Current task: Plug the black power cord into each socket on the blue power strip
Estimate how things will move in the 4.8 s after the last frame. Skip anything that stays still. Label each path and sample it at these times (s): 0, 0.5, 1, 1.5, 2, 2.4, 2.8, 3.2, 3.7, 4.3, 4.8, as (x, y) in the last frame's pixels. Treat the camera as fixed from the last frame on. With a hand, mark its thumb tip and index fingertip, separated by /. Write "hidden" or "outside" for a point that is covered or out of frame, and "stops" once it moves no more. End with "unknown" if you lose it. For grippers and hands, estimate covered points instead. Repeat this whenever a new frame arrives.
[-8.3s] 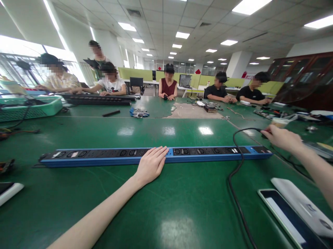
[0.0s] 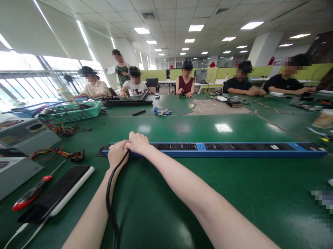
black power cord: (109, 188) (109, 189) (110, 189) (110, 189) (128, 183) (149, 171) (186, 167) (182, 174) (180, 175) (177, 175) (177, 176)
right hand: (129, 143)/(132, 139) (129, 144)/(133, 139) (130, 143)/(134, 139) (130, 144)/(134, 140) (133, 126)/(138, 124) (155, 104)/(155, 104) (157, 116)/(153, 113) (141, 140)/(140, 141) (136, 144)/(137, 145) (135, 146)/(136, 147) (138, 146)/(137, 146)

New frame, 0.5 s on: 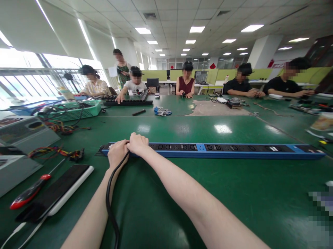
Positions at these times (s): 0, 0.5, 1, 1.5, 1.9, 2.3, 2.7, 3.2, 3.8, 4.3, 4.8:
black power cord: (109, 188) (110, 188) (110, 188) (129, 182) (150, 170) (187, 168) (182, 174) (181, 175) (178, 175) stops
right hand: (130, 143)/(133, 139) (131, 143)/(134, 139) (130, 143)/(134, 139) (134, 126)/(139, 124) (156, 104)/(156, 104) (158, 116)/(154, 113) (142, 140)/(140, 141) (136, 144)/(137, 145) (136, 145)/(136, 146) (139, 145)/(138, 146) (135, 146)/(138, 148)

